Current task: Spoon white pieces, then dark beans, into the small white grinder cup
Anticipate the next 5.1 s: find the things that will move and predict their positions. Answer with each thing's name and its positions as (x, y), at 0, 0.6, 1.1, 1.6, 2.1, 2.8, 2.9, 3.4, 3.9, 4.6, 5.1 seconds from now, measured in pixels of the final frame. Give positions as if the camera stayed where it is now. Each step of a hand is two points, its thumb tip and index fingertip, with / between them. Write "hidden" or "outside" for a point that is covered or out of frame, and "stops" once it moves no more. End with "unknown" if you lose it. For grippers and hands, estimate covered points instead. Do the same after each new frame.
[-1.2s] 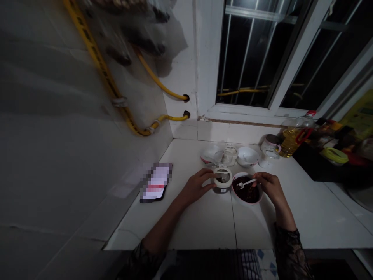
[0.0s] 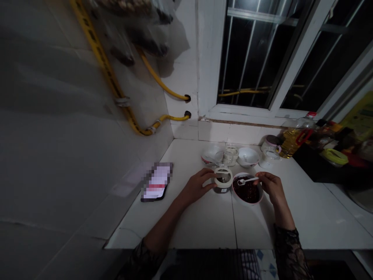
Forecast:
small white plastic spoon: (248, 180) (247, 183) (248, 181) (250, 178) (231, 176) (245, 183) (246, 182) (247, 180) (249, 179) (242, 173) (249, 185)
right hand: (256, 173)/(255, 176) (255, 175)/(254, 178) (257, 174)/(255, 177) (259, 171)/(258, 173) (241, 174)/(236, 174) (249, 173)/(247, 179) (252, 173)/(250, 177) (255, 172)/(254, 175) (256, 171)/(255, 174) (254, 171)/(248, 172) (254, 177)/(252, 182)

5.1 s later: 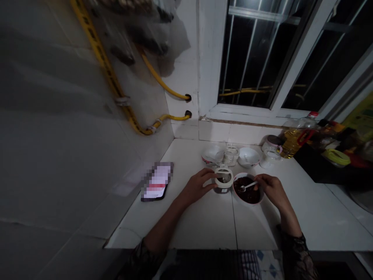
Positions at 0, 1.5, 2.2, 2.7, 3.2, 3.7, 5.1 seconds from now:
small white plastic spoon: (249, 185) (251, 183) (247, 172) (248, 176) (247, 183) (249, 181) (239, 175)
right hand: (254, 177)/(253, 182) (258, 175)/(257, 178) (260, 168)/(257, 170) (257, 172)/(253, 174) (253, 175)/(252, 178) (257, 174)/(255, 177) (250, 173)/(245, 174)

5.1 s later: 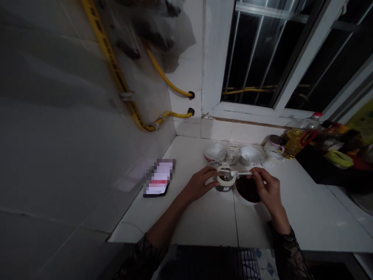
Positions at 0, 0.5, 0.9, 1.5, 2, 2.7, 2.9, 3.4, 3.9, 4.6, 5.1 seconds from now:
small white plastic spoon: (242, 173) (246, 183) (250, 181) (250, 182) (250, 181) (231, 177) (245, 173) (247, 184) (251, 182) stops
right hand: (253, 173)/(248, 173) (251, 175)/(249, 179) (258, 174)/(256, 177) (259, 174)/(258, 177) (259, 174)/(258, 177) (240, 177)/(234, 177) (256, 171)/(250, 171) (252, 176)/(250, 180) (260, 174)/(258, 178) stops

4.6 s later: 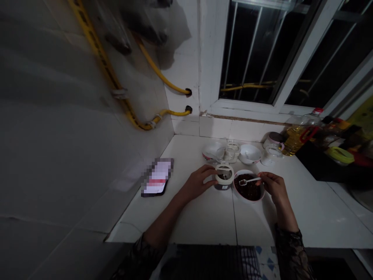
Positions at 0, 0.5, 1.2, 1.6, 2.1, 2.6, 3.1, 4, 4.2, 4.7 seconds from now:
small white plastic spoon: (250, 180) (250, 180) (236, 171) (245, 182) (249, 181) (248, 184) (250, 182) (233, 173) (249, 171) (246, 180)
right hand: (259, 173)/(257, 176) (259, 173)/(258, 176) (248, 172)/(242, 172) (251, 174)/(248, 178) (258, 171)/(256, 175) (253, 175)/(252, 179) (258, 174)/(256, 176) (244, 172)/(239, 173) (259, 166)/(254, 168) (253, 171)/(250, 174)

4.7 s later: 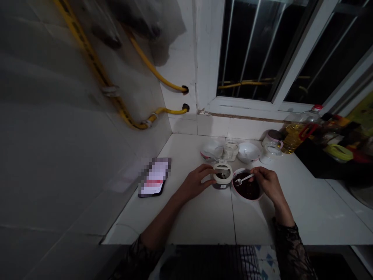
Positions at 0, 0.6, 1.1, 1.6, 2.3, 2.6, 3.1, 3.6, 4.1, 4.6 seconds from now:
small white plastic spoon: (245, 179) (243, 181) (247, 179) (248, 179) (229, 172) (249, 170) (246, 180) (244, 183) (248, 180) (249, 175)
right hand: (251, 169)/(249, 173) (249, 172)/(247, 177) (255, 171)/(254, 173) (256, 170)/(254, 173) (241, 169)/(236, 171) (259, 165)/(255, 167) (252, 170)/(250, 174) (250, 174)/(248, 178) (255, 171)/(253, 174) (258, 166)/(257, 171)

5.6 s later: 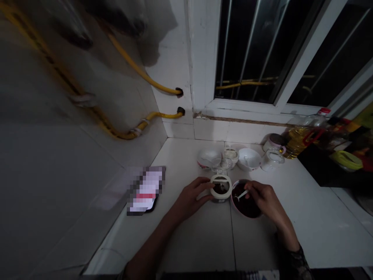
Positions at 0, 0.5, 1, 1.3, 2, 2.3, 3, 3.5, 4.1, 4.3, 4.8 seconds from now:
small white plastic spoon: (243, 194) (247, 193) (249, 191) (249, 184) (252, 183) (243, 194) (248, 191) (248, 190) (239, 179) (227, 188) (245, 186)
right hand: (247, 185)/(245, 191) (254, 181)/(253, 186) (258, 180)/(256, 183) (261, 174)/(258, 178) (262, 179)/(258, 179) (247, 184)/(243, 189) (255, 180)/(253, 184) (256, 180)/(254, 183) (252, 177)/(247, 177) (241, 189)/(232, 188) (253, 183)/(247, 182)

